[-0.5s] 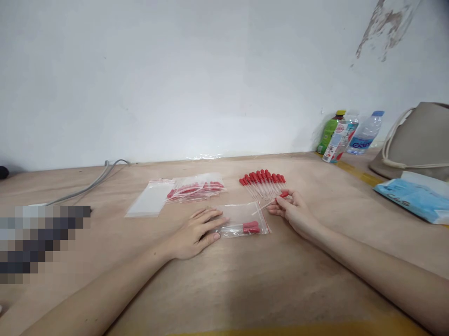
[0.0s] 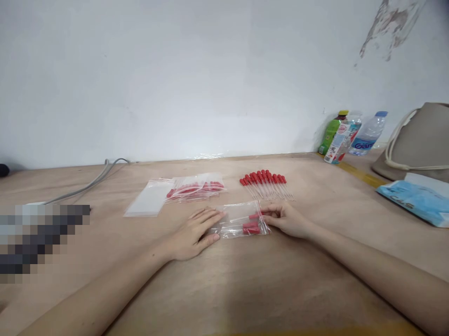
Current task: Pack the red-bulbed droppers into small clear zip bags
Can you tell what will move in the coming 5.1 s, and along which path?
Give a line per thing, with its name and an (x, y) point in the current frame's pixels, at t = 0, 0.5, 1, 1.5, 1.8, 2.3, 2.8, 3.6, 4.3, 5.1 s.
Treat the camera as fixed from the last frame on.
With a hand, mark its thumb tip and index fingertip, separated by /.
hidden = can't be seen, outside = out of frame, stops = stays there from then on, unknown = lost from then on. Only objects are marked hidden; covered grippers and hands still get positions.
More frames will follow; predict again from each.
red-bulbed dropper: hidden hidden hidden (271, 188) (278, 198) (255, 210) (239, 218) (238, 218) (238, 218) hidden
red-bulbed dropper: hidden hidden hidden hidden hidden hidden hidden hidden (271, 198) (239, 214)
right hand: (259, 219)/(255, 220) (264, 201)/(265, 201) (249, 184)/(251, 183) (267, 181)/(270, 177) (275, 194)/(286, 183) (265, 209)/(264, 204) (253, 211)/(253, 216) (256, 178)/(258, 181) (271, 193)/(278, 189) (251, 209)/(251, 209)

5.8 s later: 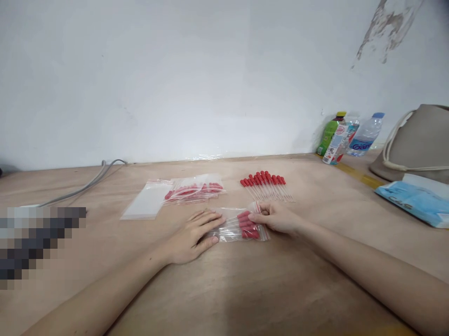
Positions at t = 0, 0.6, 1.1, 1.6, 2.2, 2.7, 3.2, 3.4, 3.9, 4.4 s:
clear zip bag: (240, 224) (241, 174) (213, 186) stops
clear zip bag: (147, 201) (147, 201) (148, 193) (127, 182) (232, 229) (232, 229) (237, 227) stops
red-bulbed dropper: hidden hidden hidden hidden hidden (266, 179) (277, 201) (275, 202) (258, 219) (253, 223)
left hand: (216, 239)/(227, 221) (172, 192)/(171, 184) (156, 199)/(153, 203) (132, 187)/(129, 183) (223, 238)/(230, 220) (218, 238)/(230, 229) (220, 236)/(231, 226) (220, 239)/(229, 223) (221, 245)/(229, 219) (223, 245)/(230, 219)
right hand: (249, 216)/(248, 218) (256, 171)/(256, 169) (221, 189)/(223, 182) (222, 201)/(225, 201) (269, 186)/(268, 187) (260, 180)/(264, 186) (272, 198)/(283, 185) (271, 198)/(282, 188) (273, 223)/(274, 217) (265, 227)/(263, 222)

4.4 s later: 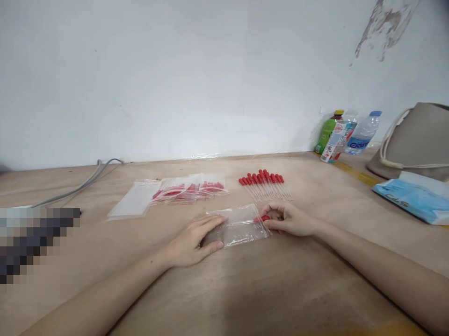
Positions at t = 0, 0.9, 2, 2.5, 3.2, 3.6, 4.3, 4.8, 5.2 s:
red-bulbed dropper: (251, 222) (245, 236) stops
red-bulbed dropper: hidden hidden (282, 191) (259, 220) (244, 231) stops
red-bulbed dropper: hidden hidden hidden hidden hidden (270, 177) (271, 208) (242, 226) (243, 226)
left hand: (222, 245)/(229, 218) (219, 243)/(232, 230) (220, 243)/(231, 224) (220, 242)/(228, 221) (220, 241)/(230, 228) (220, 243)/(231, 228) (220, 242)/(230, 225) (220, 241)/(229, 222) (220, 242)/(230, 226)
right hand: (264, 226)/(261, 221) (279, 225)/(274, 229) (288, 171)/(292, 169) (273, 222)/(274, 219) (269, 200)/(267, 202) (262, 171)/(264, 172) (282, 194)/(287, 198) (264, 222)/(259, 218) (263, 175)/(264, 173)

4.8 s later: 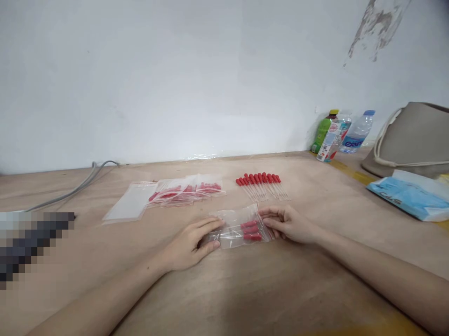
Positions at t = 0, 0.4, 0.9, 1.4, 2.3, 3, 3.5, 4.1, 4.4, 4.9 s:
red-bulbed dropper: hidden hidden (262, 176) (261, 181) (257, 213) (237, 222) stops
red-bulbed dropper: hidden hidden hidden hidden hidden hidden (264, 177) (276, 195) (270, 202) (254, 214)
right hand: (261, 222)/(256, 218) (261, 175)/(262, 173) (257, 173)/(257, 172) (258, 181)/(258, 183) (270, 203)/(272, 202) (266, 186)/(267, 186) (260, 179)/(262, 179) (274, 189)/(284, 180) (269, 197)/(278, 192) (264, 215)/(261, 211)

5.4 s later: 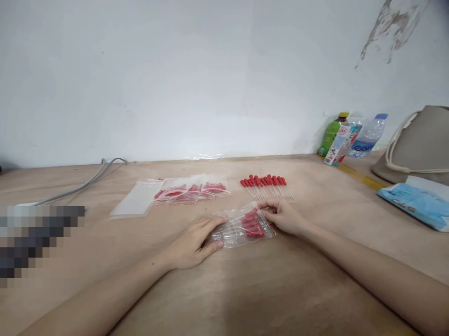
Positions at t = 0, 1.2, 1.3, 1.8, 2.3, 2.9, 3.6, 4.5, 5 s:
clear zip bag: (243, 226) (249, 182) (240, 178) (219, 184) stops
clear zip bag: (137, 198) (137, 198) (137, 198) (141, 192) (143, 160) (249, 234) (248, 231) stops
red-bulbed dropper: hidden hidden hidden hidden hidden hidden (287, 201) (263, 225) (261, 224)
left hand: (221, 243)/(229, 220) (191, 200)/(189, 190) (179, 193)/(173, 184) (148, 197)/(145, 204) (136, 176)/(158, 177) (224, 244)/(231, 226) (224, 246)/(233, 227) unknown
right hand: (256, 213)/(254, 213) (262, 176)/(261, 180) (254, 174)/(254, 177) (231, 208)/(235, 215) (275, 181)/(274, 185) (259, 186)/(261, 187) (282, 198)/(295, 185) (274, 226)/(273, 225) (277, 229)/(272, 222)

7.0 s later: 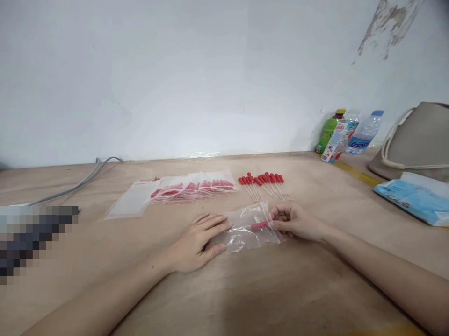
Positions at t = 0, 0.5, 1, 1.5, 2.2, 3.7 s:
red-bulbed dropper: hidden hidden hidden (276, 199) (246, 222) (243, 226)
right hand: (268, 228)/(271, 226) (271, 198)/(273, 202) unknown

